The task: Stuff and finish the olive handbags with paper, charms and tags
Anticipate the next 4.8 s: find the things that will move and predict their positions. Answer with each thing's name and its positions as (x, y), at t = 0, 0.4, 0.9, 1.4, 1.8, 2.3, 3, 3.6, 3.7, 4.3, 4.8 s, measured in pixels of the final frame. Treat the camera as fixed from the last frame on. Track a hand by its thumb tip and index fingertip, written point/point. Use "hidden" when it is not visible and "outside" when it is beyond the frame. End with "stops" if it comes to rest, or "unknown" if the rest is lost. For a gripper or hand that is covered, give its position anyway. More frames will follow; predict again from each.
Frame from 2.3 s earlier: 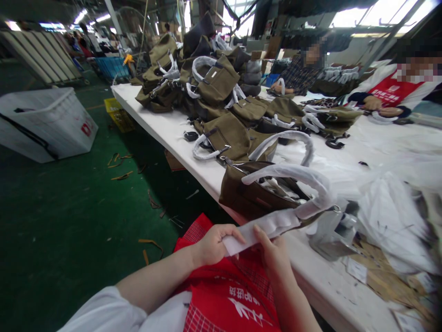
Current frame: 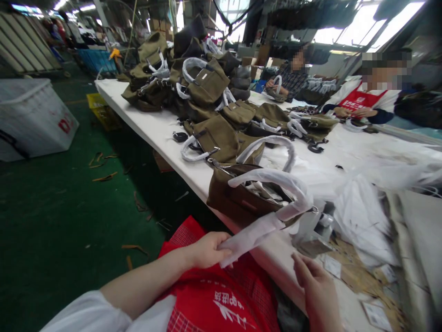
brown paper hang tag: hidden hidden hidden hidden hidden hidden hidden (385, 274) (387, 273) outside (360, 302)
left hand: (236, 255)/(234, 252) (234, 253)/(234, 251) (238, 248)/(242, 240) (245, 256)/(246, 251) (234, 230)/(232, 229) (246, 266)/(243, 254) (239, 265)/(240, 255) (238, 264)/(240, 256) (238, 263)/(239, 255) (241, 264)/(242, 258) (250, 272)/(253, 257)
right hand: (294, 255)/(292, 261) (237, 251)/(237, 261) (240, 257)/(237, 258) (237, 255)/(237, 258) (269, 254)/(261, 252) (362, 281)/(348, 276) (391, 287)/(390, 284) (381, 274)/(388, 283) (383, 275)/(389, 283) outside (397, 320)/(385, 315)

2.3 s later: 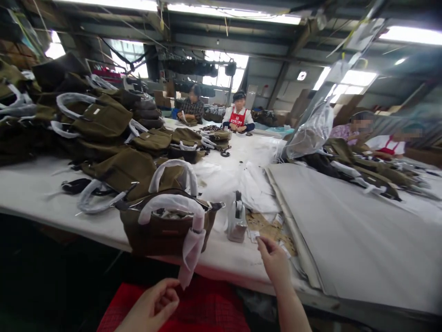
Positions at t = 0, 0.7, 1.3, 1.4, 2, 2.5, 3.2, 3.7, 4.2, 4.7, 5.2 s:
brown paper hang tag: hidden hidden (275, 224) (275, 223) (291, 215) (255, 259) (167, 314) (163, 312) (148, 292) (131, 270) (135, 255)
left hand: (179, 301)/(181, 287) (175, 305)/(179, 291) (174, 305)/(178, 293) (173, 304)/(178, 292) (177, 302)/(181, 293) (180, 306)/(185, 285) (149, 276)/(157, 284) (125, 257)/(130, 259) (130, 265)/(138, 273) (117, 222)/(123, 225) (129, 221)/(135, 223)
right hand: (258, 240)/(255, 242) (279, 230)/(279, 228) (274, 225)/(278, 228) (275, 225)/(279, 228) (298, 221)/(300, 222) (267, 256)/(267, 257) (178, 299)/(179, 305) (174, 300)/(176, 304) (162, 302)/(163, 302) (145, 240)/(150, 236) (134, 210)/(146, 220)

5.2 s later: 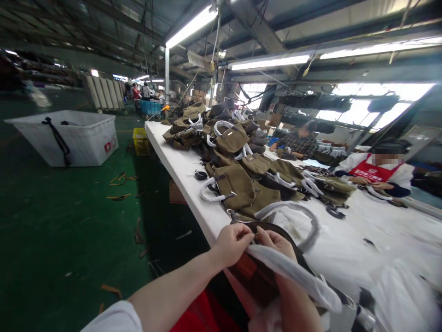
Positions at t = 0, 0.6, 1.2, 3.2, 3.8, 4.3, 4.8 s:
olive handbag with wrapped handles: (266, 266) (262, 266) (263, 267) (267, 277) (270, 284) (266, 282) (277, 280)
charm in white protective sleeve: (265, 318) (265, 318) (265, 318) (280, 326) outside outside (294, 324)
brown paper hang tag: (246, 267) (240, 271) (241, 273) (246, 279) hidden hidden (248, 280)
left hand: (252, 235)/(252, 239) (247, 238)/(248, 243) (248, 239)/(249, 244) (341, 297)/(339, 292) (345, 297)/(333, 299) (324, 303)/(337, 309) (244, 221)/(243, 222)
right hand: (258, 228)/(257, 242) (255, 236)/(257, 247) (255, 238)/(260, 250) (347, 298)/(334, 305) (356, 306)/(343, 315) (354, 313)/(339, 315) (376, 315)/(364, 325)

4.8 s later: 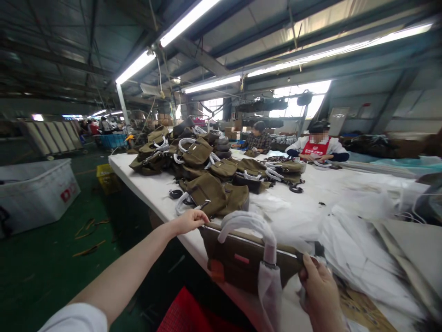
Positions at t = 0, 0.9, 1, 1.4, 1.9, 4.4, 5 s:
olive handbag with wrapped handles: (247, 263) (243, 272) (245, 276) (253, 283) (255, 260) (235, 271) (232, 275)
charm in white protective sleeve: (270, 295) (272, 298) (277, 307) outside (296, 306) (244, 309) (258, 298)
brown paper hang tag: (218, 271) (209, 281) (213, 290) (229, 293) (228, 273) (205, 278) (200, 285)
left hand: (206, 221)/(208, 222) (235, 221)/(228, 230) (240, 235)/(230, 231) (261, 252)/(255, 244) (260, 209)/(249, 212) (235, 215)/(237, 231) (236, 221)/(229, 234)
right hand: (306, 254)/(305, 267) (279, 245)/(276, 254) (273, 249)/(277, 252) (267, 255)/(268, 241) (309, 280)/(306, 278) (241, 268)/(243, 277) (239, 274)/(239, 260)

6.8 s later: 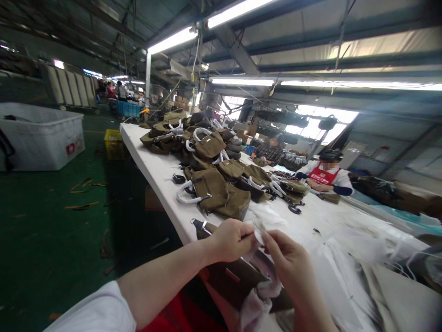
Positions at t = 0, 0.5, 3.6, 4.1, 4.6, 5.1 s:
olive handbag with wrapped handles: (209, 188) (209, 188) (209, 188) (209, 188) (226, 183) (228, 253)
left hand: (258, 240)/(246, 247) (254, 237)/(248, 247) (200, 227)/(202, 220) (206, 206)/(203, 204) (217, 173)/(217, 175) (239, 254)/(232, 260)
right hand: (264, 233)/(260, 241) (282, 229)/(277, 232) unknown

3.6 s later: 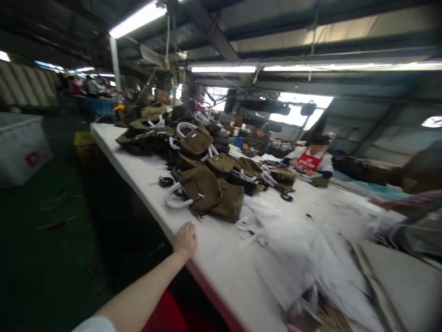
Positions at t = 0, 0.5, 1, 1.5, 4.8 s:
olive handbag with wrapped handles: (201, 188) (201, 188) (216, 185) (227, 267) (250, 277)
left hand: (195, 234)/(196, 226) (199, 210)/(195, 208) (207, 175)/(207, 176) (241, 269)/(233, 277) (229, 254)/(234, 239)

